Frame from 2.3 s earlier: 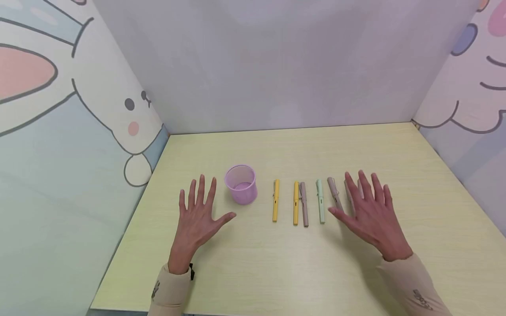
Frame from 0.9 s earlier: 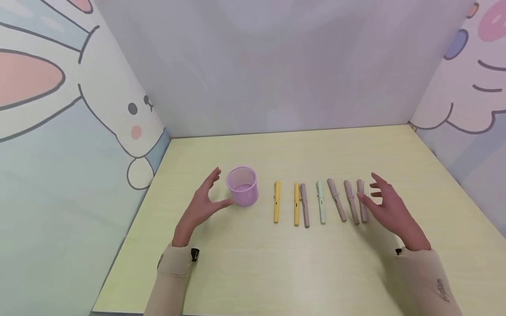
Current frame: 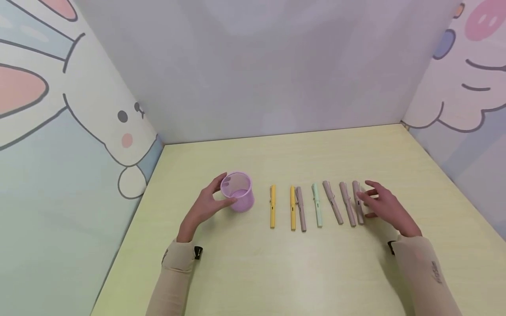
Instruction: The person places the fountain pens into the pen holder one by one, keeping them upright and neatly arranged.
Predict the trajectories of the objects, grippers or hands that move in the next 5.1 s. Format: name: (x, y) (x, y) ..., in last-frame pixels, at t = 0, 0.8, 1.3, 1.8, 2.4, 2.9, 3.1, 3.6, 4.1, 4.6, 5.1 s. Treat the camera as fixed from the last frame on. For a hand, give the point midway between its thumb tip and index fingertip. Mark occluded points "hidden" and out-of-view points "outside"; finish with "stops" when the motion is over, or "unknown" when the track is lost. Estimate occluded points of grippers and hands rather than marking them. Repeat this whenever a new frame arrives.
mauve fountain pen: (358, 203) (358, 203) (360, 203) (363, 203) (361, 196) (359, 192) (356, 190) (348, 185) (337, 183) (326, 180) (315, 175)
right hand: (365, 188) (361, 191) (361, 192) (364, 190) (365, 182) (365, 176) (363, 174) (354, 171) (344, 168) (331, 165) (320, 162)

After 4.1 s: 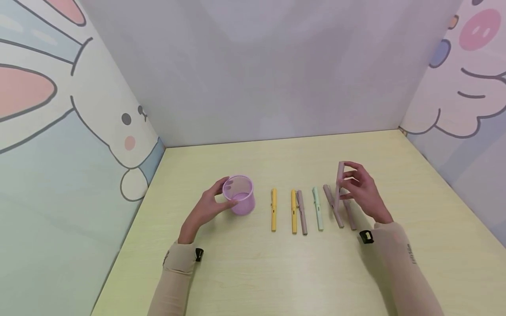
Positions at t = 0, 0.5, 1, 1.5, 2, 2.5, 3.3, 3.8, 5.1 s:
mauve fountain pen: (338, 186) (327, 183) (317, 179) (306, 177) (295, 175) (285, 172) (272, 171) (264, 171) (257, 168)
right hand: (345, 172) (332, 169) (321, 166) (311, 163) (299, 161) (289, 159) (276, 158) (268, 157) (262, 155)

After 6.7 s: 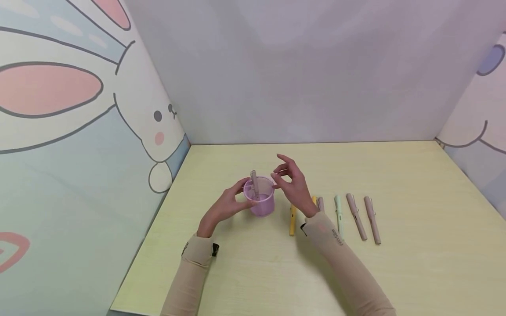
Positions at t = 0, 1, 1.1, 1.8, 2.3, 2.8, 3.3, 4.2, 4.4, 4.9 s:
right hand: (275, 165) (327, 164) (330, 164) (356, 171) (374, 179) (381, 190) (378, 199) (371, 205) stops

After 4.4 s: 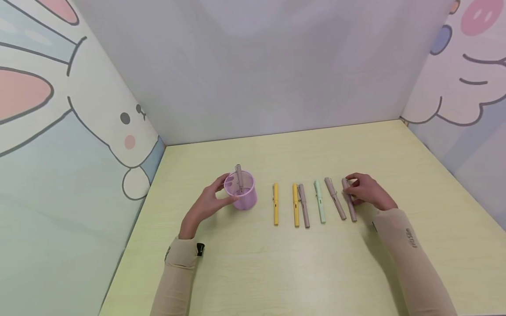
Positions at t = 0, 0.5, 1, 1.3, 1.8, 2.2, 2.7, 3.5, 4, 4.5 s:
mauve fountain pen: (349, 200) (351, 200) (349, 193) (343, 186) (332, 178) (323, 173) (311, 169) (293, 165) (280, 165) (270, 167)
right hand: (348, 186) (350, 186) (352, 177) (347, 169) (336, 162) (328, 159) (317, 154) (296, 150) (285, 150) (277, 150)

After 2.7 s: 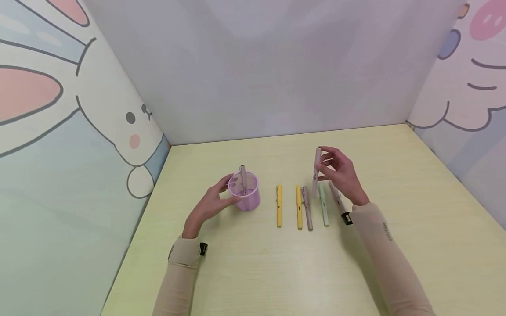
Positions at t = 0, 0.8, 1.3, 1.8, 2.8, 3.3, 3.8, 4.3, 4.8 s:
mauve fountain pen: (316, 172) (298, 167) (286, 168) (277, 169) (263, 166) (258, 165) (251, 165) (235, 181) (235, 181)
right hand: (321, 157) (301, 153) (289, 152) (281, 153) (269, 150) (265, 148) (258, 150) (255, 155) (267, 154)

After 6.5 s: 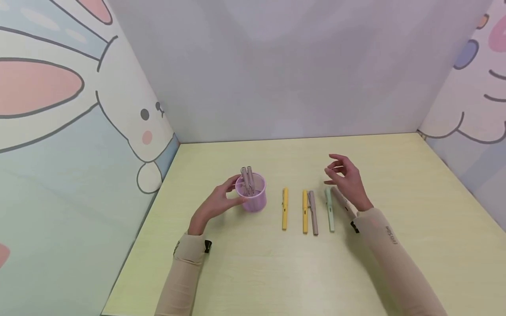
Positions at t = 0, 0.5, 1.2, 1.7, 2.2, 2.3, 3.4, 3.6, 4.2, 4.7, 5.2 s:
mauve fountain pen: (346, 207) (346, 207) (346, 207) (346, 207) (347, 206) (347, 206) (346, 206) (346, 204) (339, 192) (333, 183) (325, 175)
right hand: (330, 163) (340, 168) (350, 178) (349, 185) (346, 192) (346, 192) (344, 193) (345, 191) (341, 176) (337, 167) (329, 160)

